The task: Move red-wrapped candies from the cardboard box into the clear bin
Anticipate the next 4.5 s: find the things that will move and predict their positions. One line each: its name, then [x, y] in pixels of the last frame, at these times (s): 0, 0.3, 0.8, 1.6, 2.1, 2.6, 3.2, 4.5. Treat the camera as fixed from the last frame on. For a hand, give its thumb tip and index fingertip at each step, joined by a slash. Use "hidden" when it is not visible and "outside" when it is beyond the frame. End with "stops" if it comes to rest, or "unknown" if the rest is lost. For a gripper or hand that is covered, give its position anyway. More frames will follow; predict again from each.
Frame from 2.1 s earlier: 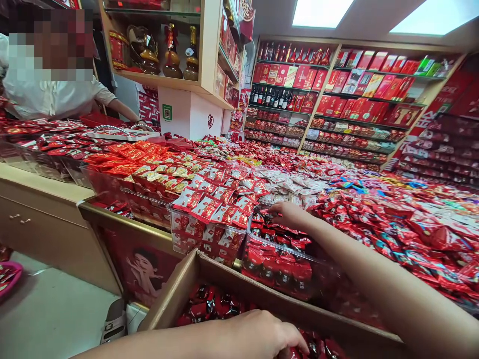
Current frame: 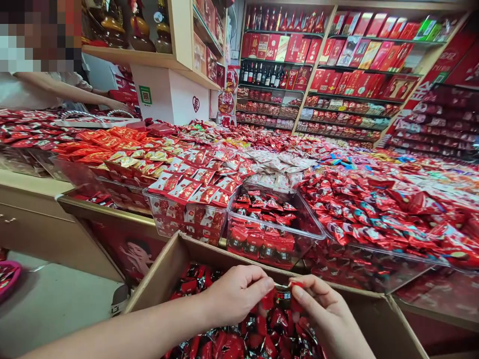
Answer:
red and black wrapped candy: [282, 287] [283, 277] [281, 282] [263, 191] hidden hidden hidden hidden
left hand: [277, 279]/[277, 298] [277, 277]/[278, 265] [281, 290]/[279, 309] [263, 277]/[275, 267] unknown
right hand: [296, 290]/[293, 285] [299, 289]/[296, 270] [295, 287]/[294, 278] [271, 202]/[268, 201] [250, 194]/[245, 194] [258, 202]/[250, 189] [268, 288]/[271, 294] unknown

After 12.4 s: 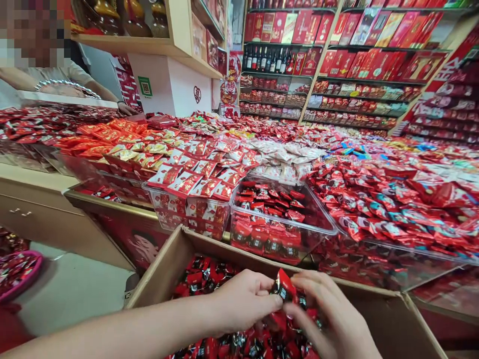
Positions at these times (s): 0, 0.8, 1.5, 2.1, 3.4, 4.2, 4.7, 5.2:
red and black wrapped candy: [284, 288] [271, 198] hidden hidden hidden hidden hidden hidden
red and black wrapped candy: hidden hidden hidden hidden hidden [267, 290] [273, 289] [276, 298]
left hand: [285, 302]/[289, 314] [261, 346]/[267, 343] [249, 343]/[255, 340] [250, 344]/[251, 338] unknown
right hand: [285, 307]/[285, 283] [276, 208]/[276, 209] [279, 218]/[276, 219] [279, 213]/[277, 215] [263, 333]/[256, 320] [281, 309]/[282, 304] [285, 302]/[285, 303] [287, 312]/[280, 295]

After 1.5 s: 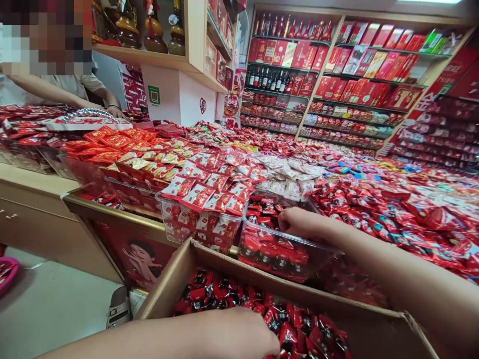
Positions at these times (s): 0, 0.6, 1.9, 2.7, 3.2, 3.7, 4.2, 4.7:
red and black wrapped candy: hidden hidden hidden [281, 311] [287, 310] [293, 320] [304, 314] [289, 220]
right hand: [288, 234]/[285, 235] [288, 229]/[285, 231] [278, 358]/[269, 344] [299, 332]/[296, 326] [301, 323]/[300, 325] [306, 335]/[296, 316] [311, 316]/[314, 325] [296, 222]/[303, 223]

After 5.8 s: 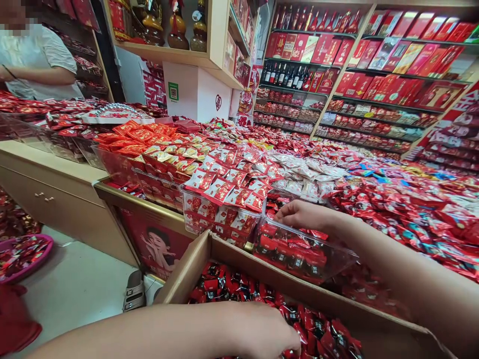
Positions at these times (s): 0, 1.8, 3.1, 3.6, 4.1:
red and black wrapped candy: hidden [276, 338] [353, 268] hidden hidden
left hand: outside outside/[272, 329] [326, 306]/[320, 287] [312, 353]/[324, 341] outside/[318, 354]
right hand: [279, 224]/[276, 228] [283, 340]/[286, 355] [368, 275]/[365, 243] [292, 234]/[294, 232] [286, 241]/[289, 244]

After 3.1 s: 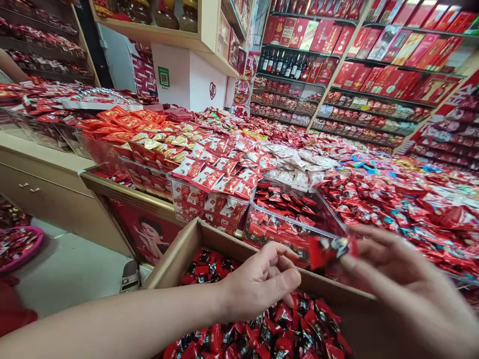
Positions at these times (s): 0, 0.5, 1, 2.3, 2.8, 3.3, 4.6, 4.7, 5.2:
red and black wrapped candy: hidden hidden hidden hidden hidden [286, 303] [347, 252] [344, 201] hidden
left hand: [302, 284]/[300, 268] [289, 327]/[301, 316] [284, 336]/[296, 328] [240, 325]/[241, 328] [248, 337]/[249, 320] [285, 306]/[275, 318] [293, 329]/[294, 312] [291, 333]/[296, 318] [278, 340]/[295, 336]
right hand: [342, 255]/[343, 227] [279, 221]/[281, 220] [273, 228]/[276, 231] [285, 330]/[274, 332] unknown

